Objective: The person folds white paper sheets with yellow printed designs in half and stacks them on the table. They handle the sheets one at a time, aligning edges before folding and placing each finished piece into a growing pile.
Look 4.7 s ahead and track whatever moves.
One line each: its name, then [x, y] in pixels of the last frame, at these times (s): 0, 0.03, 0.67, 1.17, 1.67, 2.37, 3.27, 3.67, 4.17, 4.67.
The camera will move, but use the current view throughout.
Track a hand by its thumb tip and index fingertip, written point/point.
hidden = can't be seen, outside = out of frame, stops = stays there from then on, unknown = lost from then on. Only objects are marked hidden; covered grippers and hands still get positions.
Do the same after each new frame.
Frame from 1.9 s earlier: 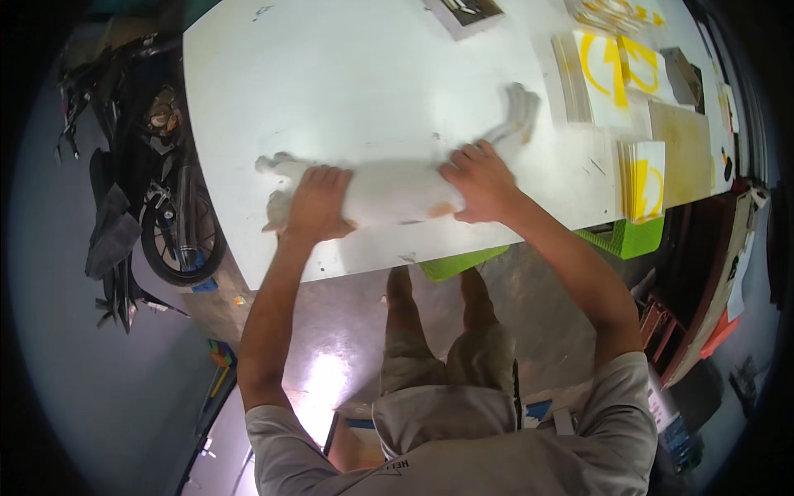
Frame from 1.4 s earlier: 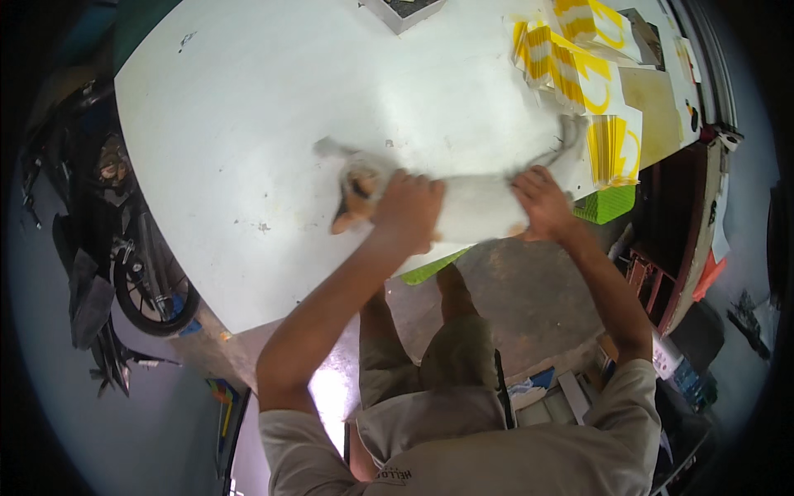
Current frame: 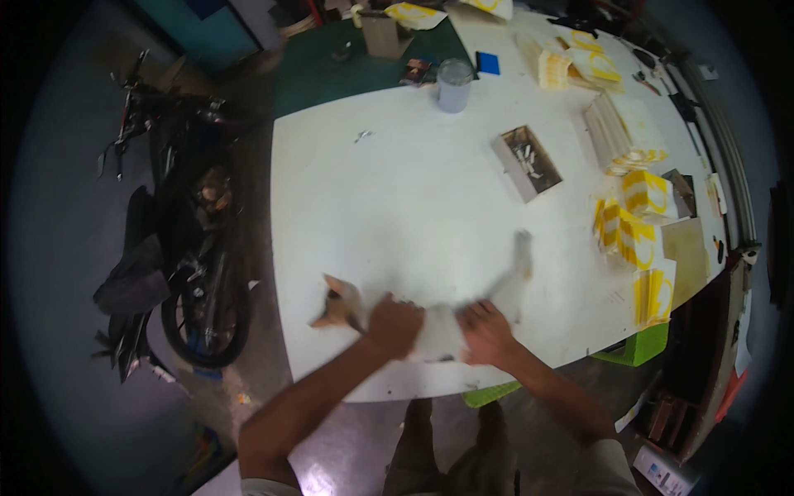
white calico cat: [434, 331] [419, 330] [435, 320] [420, 309] [428, 284] [415, 234] stops
left hand: [404, 344]/[411, 321] [385, 340]/[394, 319] [405, 325]/[422, 301] [434, 357]/[425, 333] [439, 315]/[427, 302] [515, 398]/[496, 389] [606, 277]/[595, 282] [600, 257]/[590, 258] [607, 248]/[590, 250] [592, 295]/[577, 291]
right hand: [468, 352]/[461, 315] [451, 348]/[443, 311] [478, 358]/[483, 319] [440, 346]/[459, 288] [450, 313]/[461, 283] [601, 437]/[603, 430] [651, 397]/[647, 397] [689, 375]/[688, 373] [700, 304]/[698, 301] [672, 267]/[674, 262]

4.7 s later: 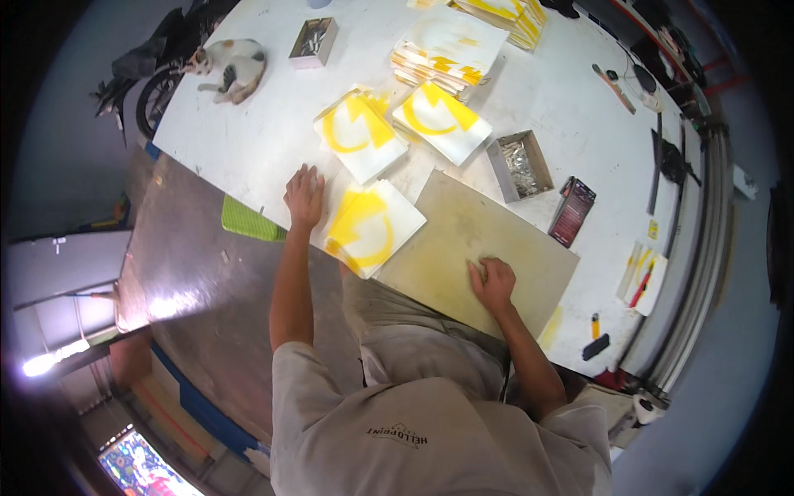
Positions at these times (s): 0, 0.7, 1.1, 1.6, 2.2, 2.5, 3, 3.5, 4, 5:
thick stack of yellow-printed white sheets: [361, 134] [361, 134] [361, 134] [358, 129] [357, 122] [360, 123] [361, 117] [413, 193] [502, 306] [500, 297]
left hand: [320, 179]/[313, 167] [320, 170]/[315, 160] [331, 144]/[320, 132] [341, 130]/[331, 124] [339, 111]/[341, 119] [349, 117]/[347, 119] [345, 120]/[346, 111] [371, 218]/[361, 180] [473, 285]/[481, 246] [462, 293]/[463, 243]
right hand: [473, 264]/[482, 261] [472, 229]/[477, 222] [402, 148]/[413, 143] [392, 137]/[403, 150] [379, 132]/[392, 145] [368, 135]/[388, 143] [364, 136]/[383, 138] [451, 292]/[502, 233] [500, 311]/[528, 283] [507, 305]/[534, 277]

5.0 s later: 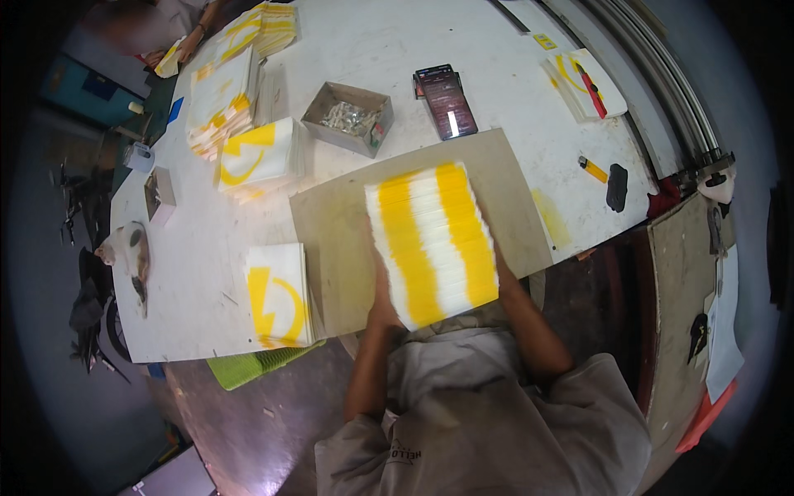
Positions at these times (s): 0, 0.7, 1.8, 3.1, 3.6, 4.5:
thick stack of yellow-printed white sheets: [433, 246] [443, 257] [437, 228] [459, 253] [444, 226] [218, 332]
left hand: [426, 279]/[385, 234] [409, 254]/[378, 220] [443, 290]/[392, 226] [419, 277]/[393, 230] [408, 276]/[392, 248] [220, 359]/[220, 340]
right hand: [457, 245]/[461, 190] [450, 248]/[463, 190] [451, 279]/[466, 197] [474, 255]/[470, 218] [471, 245]/[458, 217] [287, 144]/[309, 144]

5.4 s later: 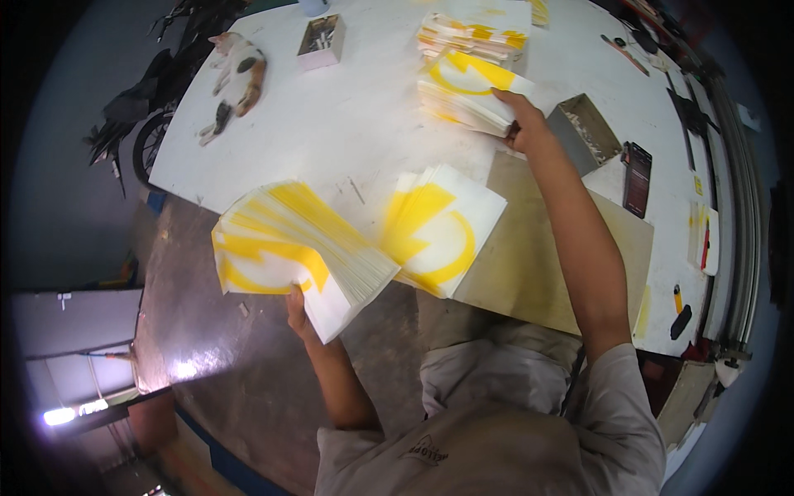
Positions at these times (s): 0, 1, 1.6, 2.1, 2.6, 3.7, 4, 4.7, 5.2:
thick stack of yellow-printed white sheets: [298, 254] [379, 114] [382, 92] stops
thick stack of yellow-printed white sheets: [474, 91] [574, 188] [597, 289] [595, 268] [609, 273] [607, 286] [610, 296] [595, 289] [612, 298]
left hand: [287, 289]/[298, 254] [359, 118]/[359, 125] [363, 90]/[360, 94] [441, 207]/[433, 179] [592, 293]/[582, 262] [589, 317]/[567, 235] [601, 300]/[576, 236] [559, 306]/[561, 249] [561, 286]/[574, 254]
right hand: [493, 89]/[498, 98] [600, 214]/[602, 195] [610, 315]/[616, 299] [605, 301]/[597, 287] [608, 314]/[610, 280] [577, 307]/[604, 266] [575, 309]/[595, 279] [571, 307]/[588, 281] [602, 299]/[611, 272]

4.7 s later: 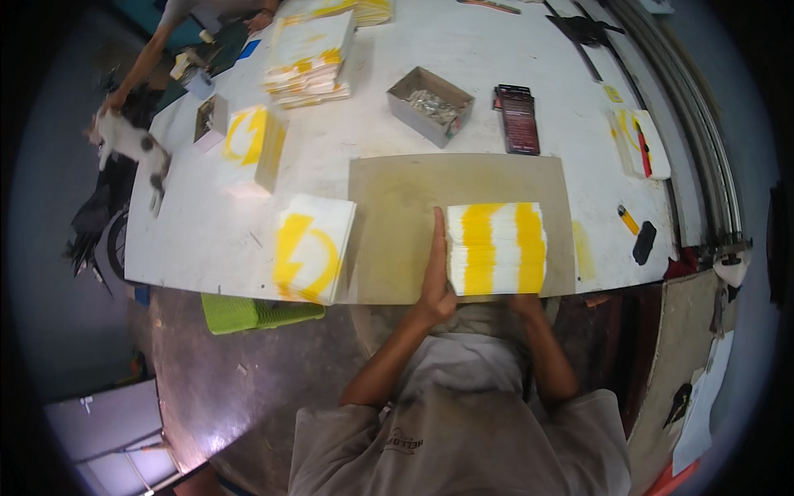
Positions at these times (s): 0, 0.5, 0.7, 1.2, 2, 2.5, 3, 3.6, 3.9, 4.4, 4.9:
thick stack of yellow-printed white sheets: [495, 249] [503, 252] [500, 233] [377, 156] [297, 140] [287, 140] [288, 140] [294, 139] [292, 139] [286, 142] [284, 144]
left hand: [463, 279]/[444, 223] [456, 259]/[454, 223] [457, 249]/[453, 224] [357, 153]/[351, 156] [245, 220]/[235, 220] [248, 220]/[241, 220] [249, 219]/[243, 220] [207, 151]/[241, 155] [214, 142]/[246, 153] [216, 143]/[246, 151] [226, 132]/[240, 140]
right hand: [497, 275]/[507, 243] [514, 257]/[517, 225] [517, 254]/[518, 229] [421, 177]/[416, 154] [325, 144]/[332, 146] [309, 141]/[330, 146] [311, 128]/[338, 134] [333, 108]/[355, 120] [331, 109]/[349, 119] [325, 106]/[341, 123] [309, 111]/[320, 124]

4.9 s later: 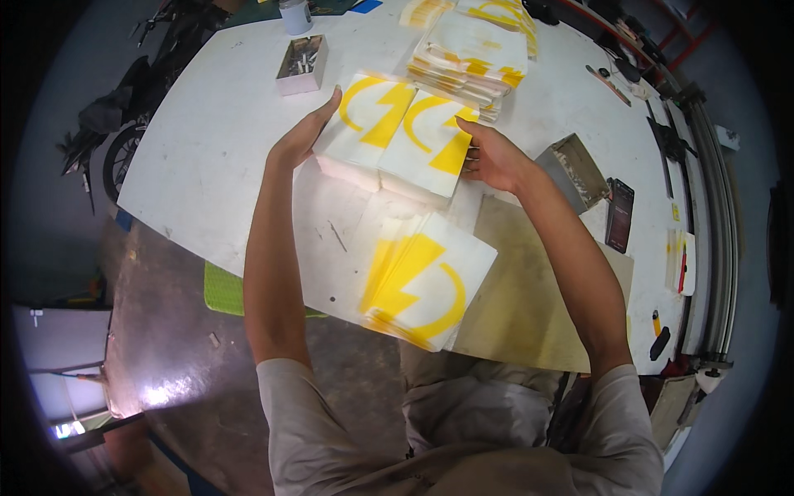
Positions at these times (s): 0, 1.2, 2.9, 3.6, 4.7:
thin fanned stack of yellow-printed white sheets: [426, 280] [426, 280] [426, 280] [397, 268] [404, 276]
left hand: [340, 89]/[334, 104] [308, 187]/[331, 187] [357, 247]/[336, 237] [376, 241]/[381, 240] [505, 308]/[505, 293]
right hand: [457, 118]/[445, 132] [479, 100]/[462, 120] [509, 174]/[510, 168] [410, 258]/[406, 242] [557, 331]/[565, 323]

